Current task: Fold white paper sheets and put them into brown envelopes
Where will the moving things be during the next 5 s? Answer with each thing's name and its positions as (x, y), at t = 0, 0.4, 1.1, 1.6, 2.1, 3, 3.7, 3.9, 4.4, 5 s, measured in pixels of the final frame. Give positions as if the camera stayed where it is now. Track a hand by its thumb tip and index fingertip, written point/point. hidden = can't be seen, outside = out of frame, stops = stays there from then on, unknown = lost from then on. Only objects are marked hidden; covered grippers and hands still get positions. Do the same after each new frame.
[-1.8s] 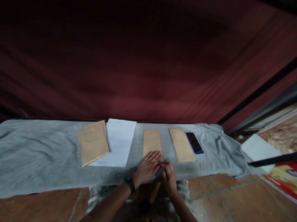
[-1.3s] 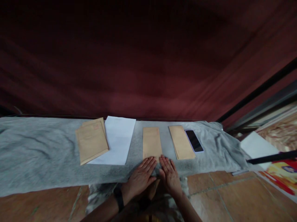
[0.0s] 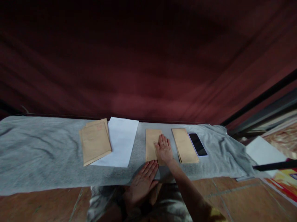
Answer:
narrow brown envelope: (155, 145) (155, 145) (155, 144) (155, 145) (155, 146) (155, 145) (155, 145) (157, 135) (154, 145) (159, 146)
left hand: (157, 181)/(159, 167) (158, 176)/(159, 165) (166, 152)/(166, 142) (161, 151)/(161, 141) (156, 170)/(158, 157) (156, 174)/(161, 164) (160, 164)/(163, 161) (159, 153)/(161, 154) (160, 161)/(158, 159) (158, 160)/(154, 159)
right hand: (157, 144)/(160, 136) (160, 162)/(162, 151) (161, 175)/(159, 164) (161, 175)/(162, 163) (162, 175)/(164, 163) (167, 168)/(166, 161) (166, 165)/(164, 158) (168, 163)/(166, 156) (167, 159)/(166, 154) (169, 162)/(167, 160)

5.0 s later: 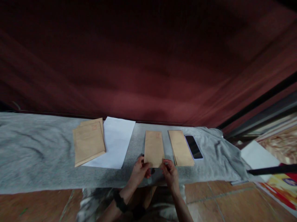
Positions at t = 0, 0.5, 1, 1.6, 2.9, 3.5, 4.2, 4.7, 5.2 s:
left hand: (152, 163)/(149, 161) (156, 175)/(161, 165) (153, 173)/(159, 161) (164, 146)/(163, 137) (158, 171)/(162, 159) (152, 183)/(155, 166) (152, 183)/(156, 168) stops
right hand: (164, 164)/(162, 163) (164, 164)/(163, 162) (158, 178)/(158, 166) (156, 177)/(157, 165) (157, 177)/(157, 166) (164, 176)/(164, 165) (159, 160)/(159, 151) (158, 142)/(160, 136) (160, 160)/(161, 150)

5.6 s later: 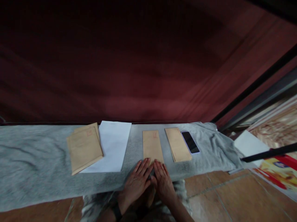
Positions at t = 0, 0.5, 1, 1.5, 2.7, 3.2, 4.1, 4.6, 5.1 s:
left hand: (151, 179)/(155, 166) (150, 178)/(150, 165) (148, 172)/(149, 163) (153, 163)/(153, 155) (148, 165)/(147, 156) (155, 148)/(152, 139) (157, 167)/(160, 156) (155, 170)/(159, 164) (160, 179)/(161, 165)
right hand: (154, 176)/(154, 164) (160, 176)/(161, 164) (161, 173)/(161, 163) (164, 165)/(161, 157) (161, 171)/(158, 162) (156, 173)/(157, 161) (162, 172)/(161, 160) (163, 160)/(160, 153) (156, 147)/(157, 139)

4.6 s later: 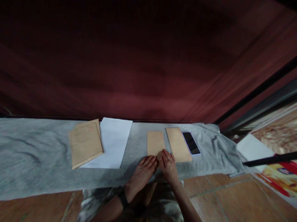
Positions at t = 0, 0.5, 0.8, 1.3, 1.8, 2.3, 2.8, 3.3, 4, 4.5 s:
narrow brown envelope: (156, 147) (156, 147) (156, 147) (156, 147) (156, 149) (156, 148) (146, 143) (151, 147) stops
left hand: (154, 169)/(158, 163) (158, 179)/(160, 164) (158, 180)/(160, 166) (157, 179)/(161, 166) (158, 178)/(159, 166) (155, 175)/(158, 163) (151, 156)/(153, 152) (158, 168)/(160, 173) (158, 178)/(160, 164) (159, 177)/(161, 164)
right hand: (162, 160)/(160, 152) (156, 146)/(157, 138) (151, 145)/(151, 137) (152, 140)/(153, 133) (159, 155)/(158, 146) (165, 152)/(163, 151) (160, 152)/(157, 149) (160, 157)/(160, 151) (157, 151)/(156, 144) (155, 139)/(156, 133)

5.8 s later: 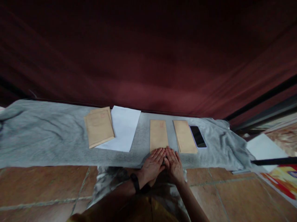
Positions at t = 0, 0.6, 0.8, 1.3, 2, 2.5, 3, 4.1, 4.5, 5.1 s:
left hand: (165, 166)/(166, 153) (161, 168)/(162, 153) (161, 167)/(162, 153) (157, 165)/(155, 150) (166, 162)/(166, 149) (168, 144)/(168, 135) (167, 133)/(166, 125) (164, 151)/(168, 143) (164, 160)/(168, 151) (164, 163)/(167, 152)

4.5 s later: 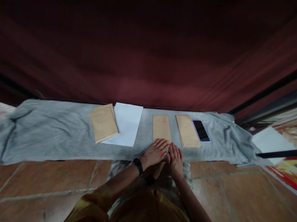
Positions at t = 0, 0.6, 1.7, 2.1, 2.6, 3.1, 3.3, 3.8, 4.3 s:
left hand: (167, 153)/(171, 145) (167, 156)/(170, 146) (167, 156)/(169, 145) (169, 148)/(171, 138) (171, 130)/(170, 122) (172, 128)/(170, 120) (172, 132)/(171, 123) (170, 146)/(172, 137) (166, 158)/(168, 145)

